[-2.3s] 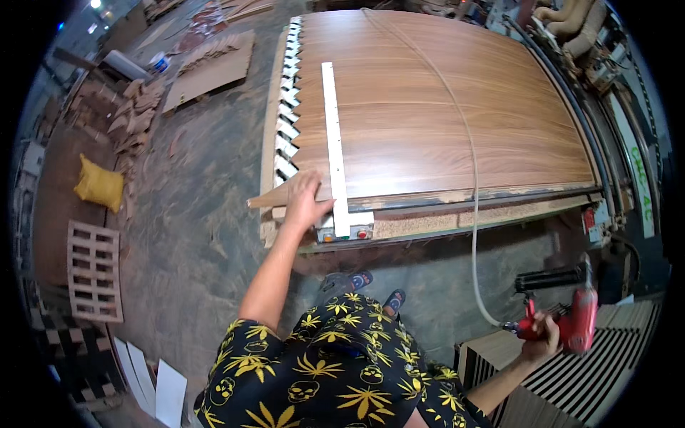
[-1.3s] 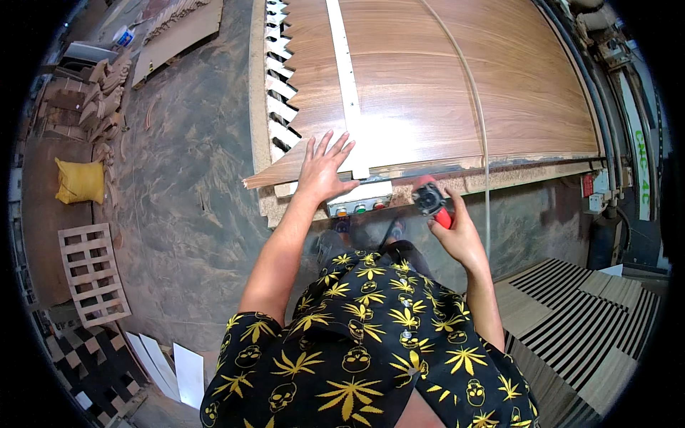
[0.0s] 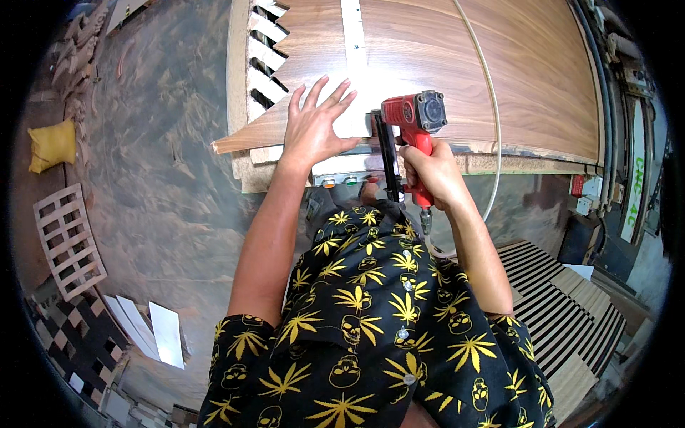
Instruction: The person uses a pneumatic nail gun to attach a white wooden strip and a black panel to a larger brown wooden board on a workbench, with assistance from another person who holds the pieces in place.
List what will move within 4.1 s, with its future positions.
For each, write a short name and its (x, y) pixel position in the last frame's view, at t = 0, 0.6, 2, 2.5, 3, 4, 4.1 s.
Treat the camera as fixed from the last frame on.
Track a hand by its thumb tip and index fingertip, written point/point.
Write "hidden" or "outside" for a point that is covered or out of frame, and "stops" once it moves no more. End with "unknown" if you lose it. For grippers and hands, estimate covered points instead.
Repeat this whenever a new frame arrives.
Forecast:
red pneumatic nail gun: (412, 137) (412, 137) (407, 95) (407, 97) (407, 97) (400, 54) (400, 53)
right hand: (405, 149)/(409, 162) (405, 149)/(410, 161) (403, 105)/(402, 115) (403, 106)/(403, 116) (404, 108)/(403, 117) (399, 66)/(399, 76) (398, 65)/(398, 75)

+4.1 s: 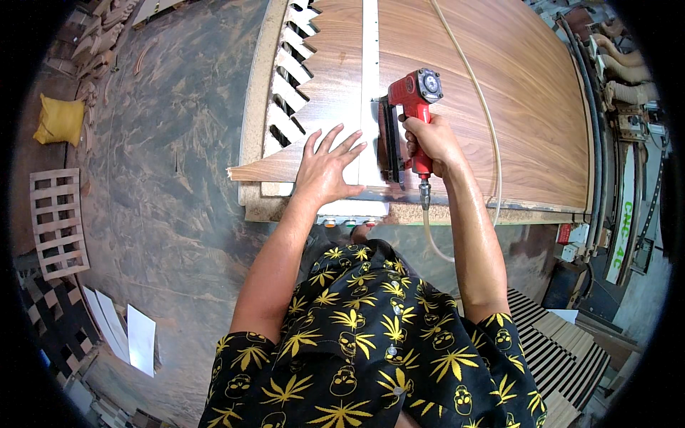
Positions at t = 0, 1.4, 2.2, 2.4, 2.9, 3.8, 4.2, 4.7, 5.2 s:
red pneumatic nail gun: (411, 110) (407, 80) (410, 67) (406, 59) (404, 55) (401, 34) (403, 32) (399, 18) (397, 14)
right hand: (408, 122)/(406, 131) (402, 90)/(403, 100) (405, 75)/(409, 83) (401, 66)/(402, 74) (401, 62)/(399, 69) (397, 39)/(401, 44) (399, 37)/(403, 43) (395, 22)/(397, 27) (395, 19)/(397, 23)

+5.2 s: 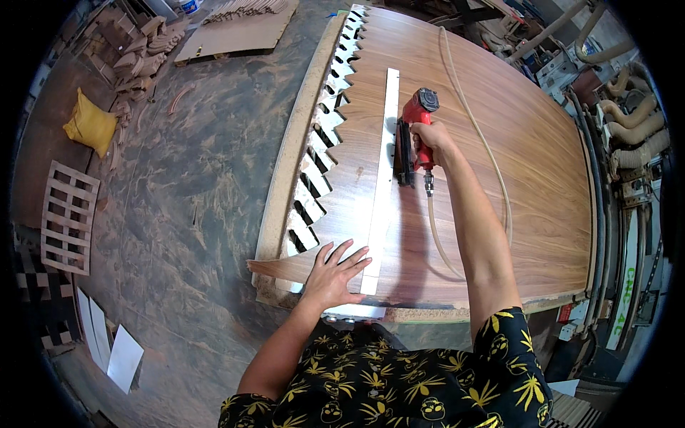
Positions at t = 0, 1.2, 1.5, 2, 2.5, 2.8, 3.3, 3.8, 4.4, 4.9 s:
red pneumatic nail gun: (415, 124) (416, 103) (416, 103) (417, 90) (416, 88) (417, 85) (415, 74) (416, 71) (417, 74) (508, 138)
right hand: (413, 129)/(414, 134) (412, 108)/(415, 113) (413, 109)/(416, 113) (414, 94)/(416, 99) (413, 93)/(415, 97) (415, 89)/(416, 94) (412, 78)/(414, 81) (413, 73)/(415, 76) (415, 76)/(418, 79) (508, 143)/(510, 145)

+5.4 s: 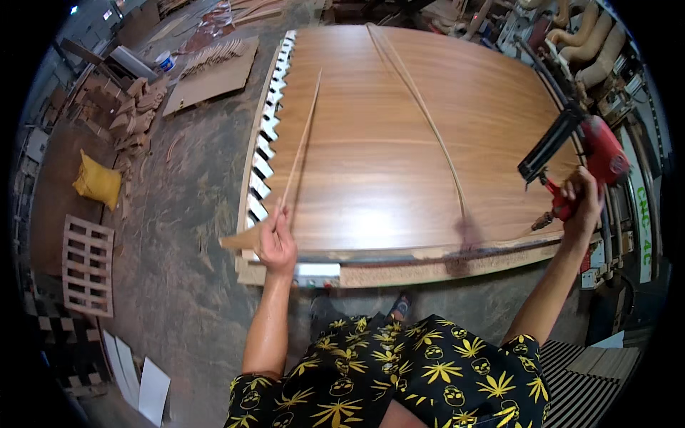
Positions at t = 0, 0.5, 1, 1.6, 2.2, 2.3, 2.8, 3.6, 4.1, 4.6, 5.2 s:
red pneumatic nail gun: (583, 158) (621, 224) (575, 212) (464, 214) (554, 190) (542, 182) (457, 216) (453, 239) (450, 239) (446, 235) (446, 234)
long white wooden strip: (303, 141) (395, 164) (406, 162) stops
left hand: (285, 217)/(281, 208) (401, 263)/(403, 256) (409, 257)/(411, 232) (412, 249)/(412, 226) (411, 247)/(412, 224) unknown
right hand: (583, 168)/(582, 181) (616, 235)/(610, 251) (563, 232)/(561, 233) (465, 222)/(466, 223) (530, 202)/(530, 209) (521, 202)/(522, 209) (467, 228)/(468, 226) (448, 244)/(453, 256) (445, 244)/(451, 254) (442, 239)/(447, 249) (444, 238)/(446, 249)

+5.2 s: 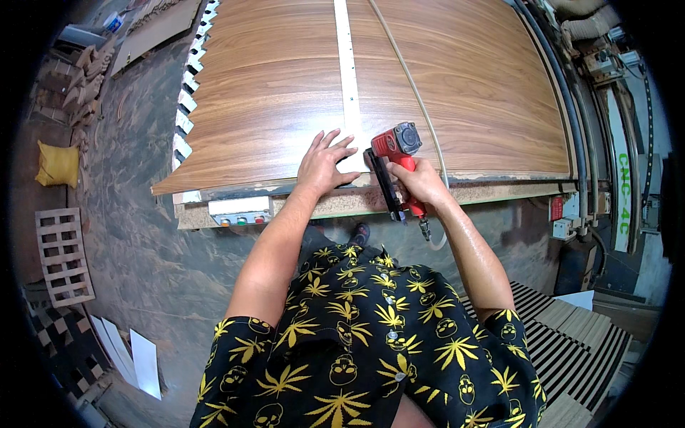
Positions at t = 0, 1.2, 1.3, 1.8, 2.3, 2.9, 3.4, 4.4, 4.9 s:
red pneumatic nail gun: (395, 159) (395, 159) (395, 159) (391, 128) (390, 129) (391, 111) (384, 101) (386, 86) (381, 79)
right hand: (391, 165)/(396, 178) (390, 165)/(396, 175) (390, 165)/(397, 175) (387, 132)/(393, 146) (384, 133)/(392, 146) (386, 113)/(393, 128) (380, 101)/(389, 118) (382, 86)/(390, 101) (376, 79)/(384, 94)

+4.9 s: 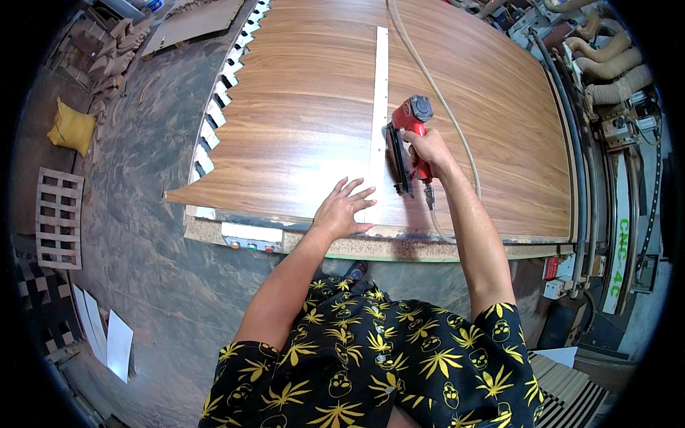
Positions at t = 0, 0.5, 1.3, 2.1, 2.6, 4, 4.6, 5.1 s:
red pneumatic nail gun: (410, 133) (411, 131) (407, 109) (408, 111) (408, 110) (407, 100) (408, 100) (408, 91)
right hand: (405, 132)/(410, 148) (406, 131)/(410, 145) (404, 109)/(409, 120) (404, 110)/(410, 122) (405, 110)/(410, 120) (404, 99)/(409, 109) (403, 99)/(409, 109) (404, 90)/(409, 100)

